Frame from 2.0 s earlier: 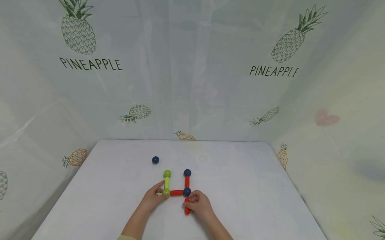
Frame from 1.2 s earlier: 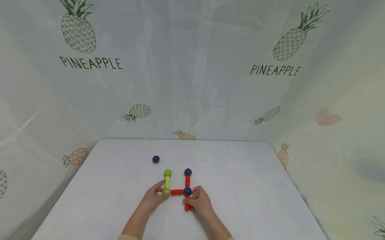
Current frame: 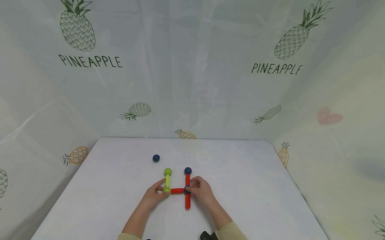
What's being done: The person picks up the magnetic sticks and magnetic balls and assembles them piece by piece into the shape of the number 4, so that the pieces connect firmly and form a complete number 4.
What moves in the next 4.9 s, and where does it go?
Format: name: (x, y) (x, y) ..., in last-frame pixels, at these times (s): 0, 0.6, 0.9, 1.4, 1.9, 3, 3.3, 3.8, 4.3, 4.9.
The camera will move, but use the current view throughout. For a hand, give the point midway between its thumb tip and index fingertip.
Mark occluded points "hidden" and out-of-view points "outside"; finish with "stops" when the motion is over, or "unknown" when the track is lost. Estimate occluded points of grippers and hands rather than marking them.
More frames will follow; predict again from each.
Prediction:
left hand: (166, 189) (166, 189) (166, 189) (166, 189) (166, 188) (153, 179) (148, 176) (143, 175) (139, 176) (136, 178)
right hand: (189, 188) (187, 181) (188, 179) (188, 178) (187, 178) (172, 164) (164, 162) (156, 162) stops

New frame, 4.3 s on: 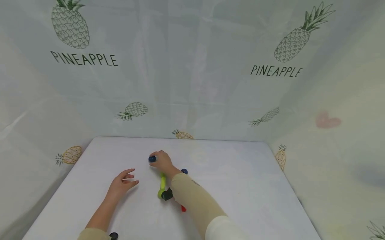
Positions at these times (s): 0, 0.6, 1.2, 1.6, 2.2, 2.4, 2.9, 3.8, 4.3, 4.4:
dark blue magnetic ball: (152, 159) (153, 160) (157, 159) (162, 160) (171, 166) (174, 169) (178, 180) (184, 196) (186, 202) (186, 203)
left hand: (134, 178) (131, 179) (137, 180) (143, 179) (153, 182) (155, 184) (158, 188) (162, 194) stops
right hand: (149, 162) (150, 163) (153, 162) (158, 162) (168, 169) (171, 171) (176, 183) (182, 199) (184, 205) (184, 206)

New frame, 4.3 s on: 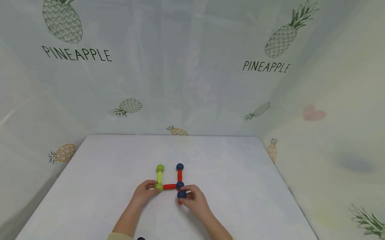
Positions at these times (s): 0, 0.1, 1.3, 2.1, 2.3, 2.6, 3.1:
dark blue magnetic ball: (182, 195) (182, 195) (182, 208) stops
right hand: (180, 198) (180, 199) (179, 211) stops

